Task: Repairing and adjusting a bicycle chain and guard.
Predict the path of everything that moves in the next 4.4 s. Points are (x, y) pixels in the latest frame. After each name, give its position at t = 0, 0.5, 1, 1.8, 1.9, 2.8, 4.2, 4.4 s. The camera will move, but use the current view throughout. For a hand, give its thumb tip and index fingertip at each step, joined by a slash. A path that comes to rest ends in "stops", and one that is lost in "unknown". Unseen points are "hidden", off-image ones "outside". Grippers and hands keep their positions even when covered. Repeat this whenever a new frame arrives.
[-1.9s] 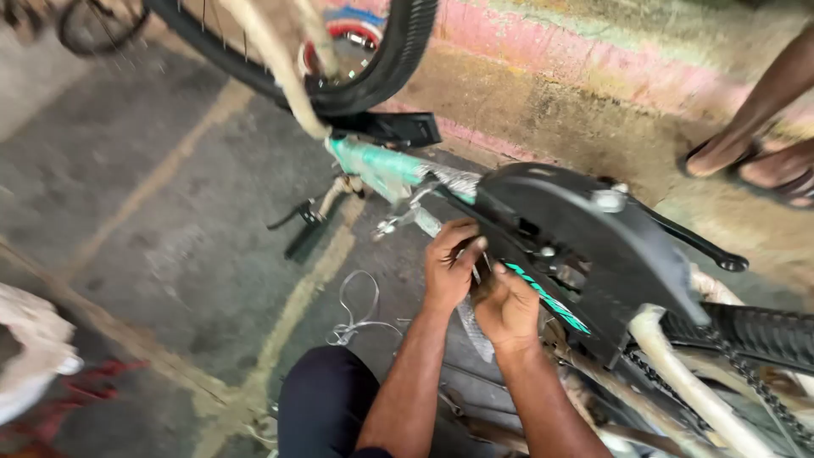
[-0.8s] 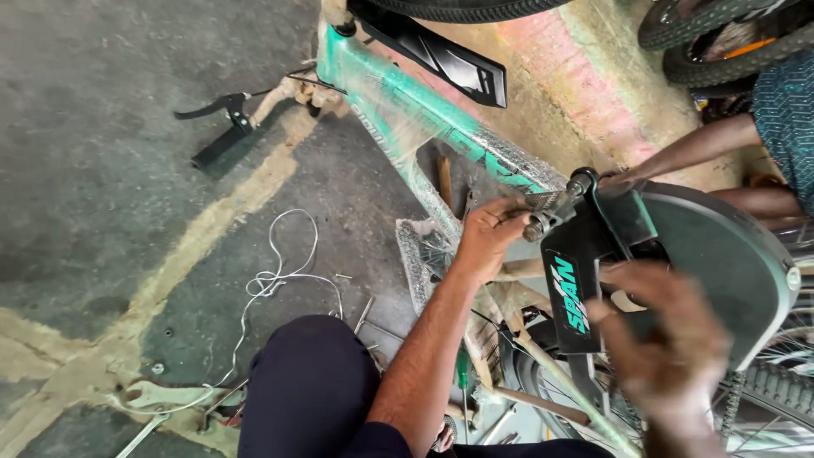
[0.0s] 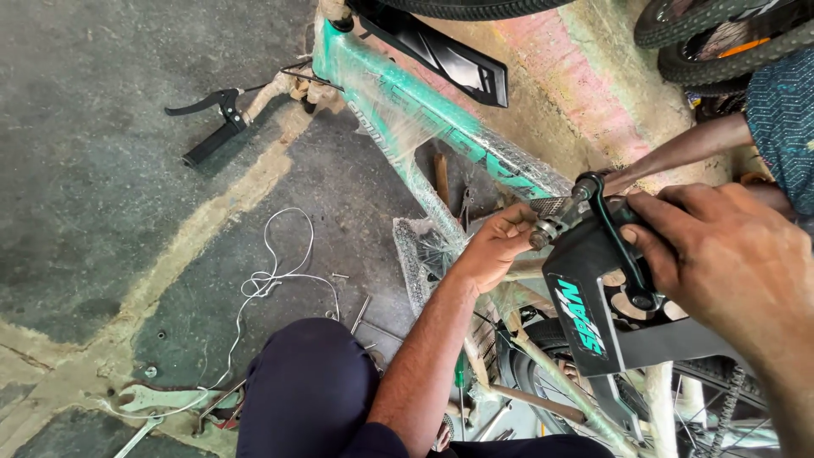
right hand: (629, 231)/(640, 199) (629, 228)/(641, 198) (630, 230)/(640, 196) (629, 224)/(644, 195) (627, 223)/(643, 196) (626, 220)/(640, 193) (629, 216)/(649, 187) (630, 214)/(650, 187)

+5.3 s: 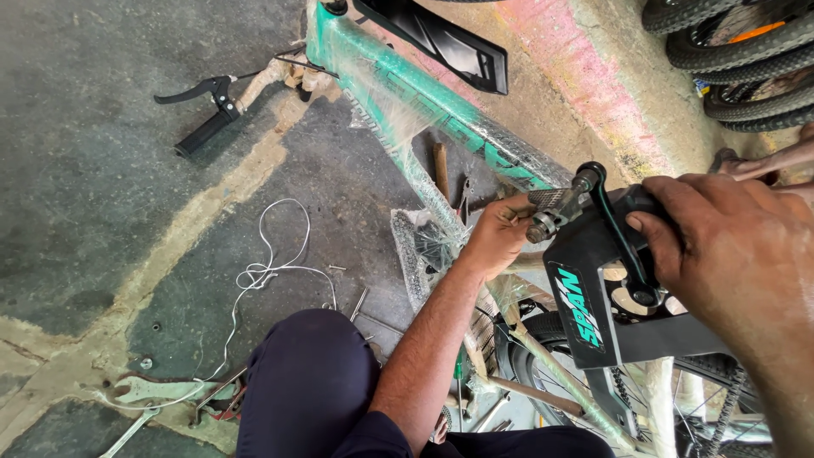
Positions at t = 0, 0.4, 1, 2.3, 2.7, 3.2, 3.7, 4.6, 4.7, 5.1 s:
black chain guard with teal logo: (623, 271) (624, 272) (623, 273) (624, 276) (624, 277) (622, 275) (623, 275) (625, 276) (625, 275) (658, 284)
right hand: (634, 216)/(656, 188) (635, 215)/(657, 187) (633, 216)/(653, 185) (630, 217)/(644, 191) (631, 218)/(645, 192) (629, 217)/(642, 193) (632, 220)/(643, 194) (633, 223)/(650, 195) (634, 230)/(651, 198) (567, 407)/(585, 380)

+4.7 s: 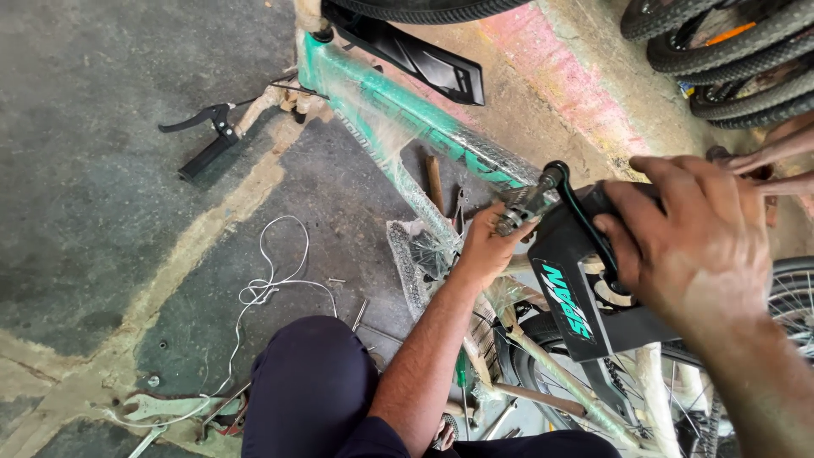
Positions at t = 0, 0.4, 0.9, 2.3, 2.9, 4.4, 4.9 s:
black chain guard with teal logo: (604, 267) (644, 275) (580, 248) (566, 240) (577, 244) (566, 228) (574, 269)
left hand: (535, 224)/(534, 212) (532, 224)/(530, 215) (535, 221)/(528, 211) (535, 217)/(535, 205) (531, 203)/(535, 204) (530, 197)/(530, 197) (516, 209)/(518, 210)
right hand: (601, 221)/(614, 190) (559, 400)/(574, 373) (532, 449)/(537, 427) (564, 416)/(565, 398) (592, 404)/(591, 407) (576, 426)/(580, 424) (584, 418)/(580, 417)

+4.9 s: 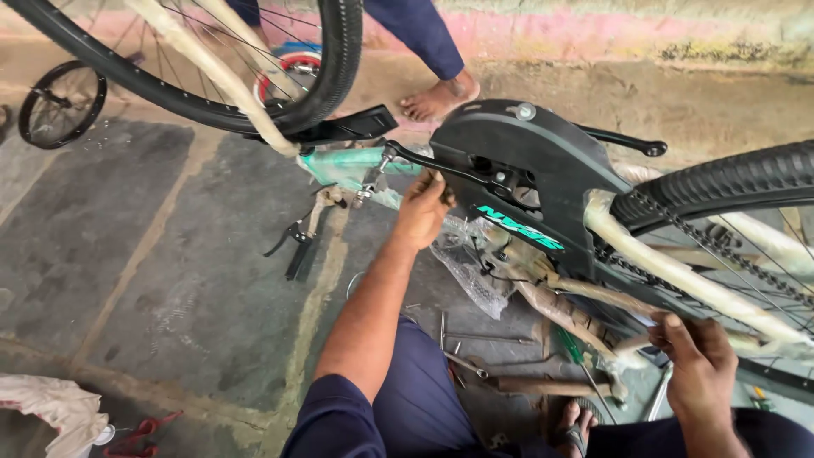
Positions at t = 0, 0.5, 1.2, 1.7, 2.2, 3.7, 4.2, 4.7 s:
black chain guard with teal logo: (534, 184) (511, 176) (520, 177) (520, 191) (508, 191) (501, 173) stops
left hand: (441, 176)/(444, 176) (426, 181)/(429, 181) (430, 176)/(435, 173) (437, 186)/(442, 184) (473, 205)/(442, 172) (442, 173)/(463, 157) stops
right hand: (672, 320)/(674, 322) (668, 314)/(667, 315) (670, 313)/(672, 315) (645, 327)/(641, 327) (543, 128)/(537, 105) (518, 141)/(515, 153) stops

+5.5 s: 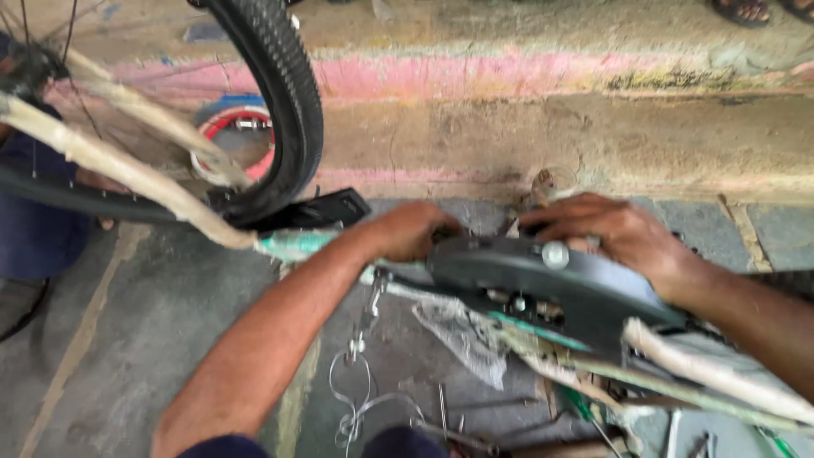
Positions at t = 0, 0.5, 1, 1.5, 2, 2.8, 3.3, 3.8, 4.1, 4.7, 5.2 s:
black chain guard with teal logo: (547, 288) (564, 287) (584, 287) (605, 286) (605, 286) (605, 286) (605, 286) (605, 286) (605, 286) (597, 271) (584, 264)
small metal bolt with nut: hidden hidden hidden hidden (402, 397) (700, 457) (689, 453) (678, 448) (708, 441) (714, 380) hidden
left hand: (438, 253)/(462, 236) (343, 369)/(341, 360) outside outside (410, 402)/(411, 398) (695, 457)/(696, 451) (688, 453)/(689, 445) (675, 446)/(674, 437) (716, 446)/(713, 435) (673, 367)/(701, 352) (669, 362)/(694, 346)

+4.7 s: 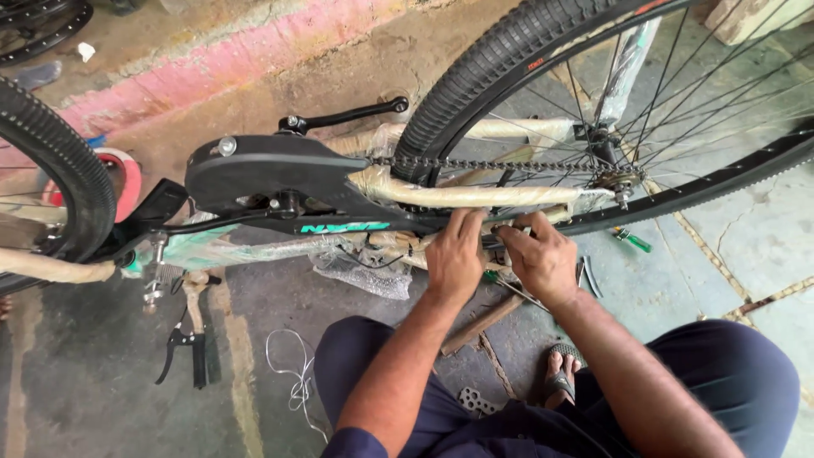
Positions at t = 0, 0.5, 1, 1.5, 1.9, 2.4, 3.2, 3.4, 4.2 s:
left hand: (471, 236)/(480, 214) (469, 233)/(474, 212) (468, 233)/(474, 208) (478, 230)/(478, 223) (478, 230)/(477, 220) (478, 230)/(469, 199) (473, 243)/(476, 203) stops
right hand: (506, 239)/(501, 232) (495, 230)/(492, 227) (493, 227)/(503, 221) (491, 234)/(523, 219) (493, 235)/(522, 223) (495, 232)/(510, 234) (502, 227)/(491, 230) (502, 226)/(488, 231) (509, 225)/(500, 231)

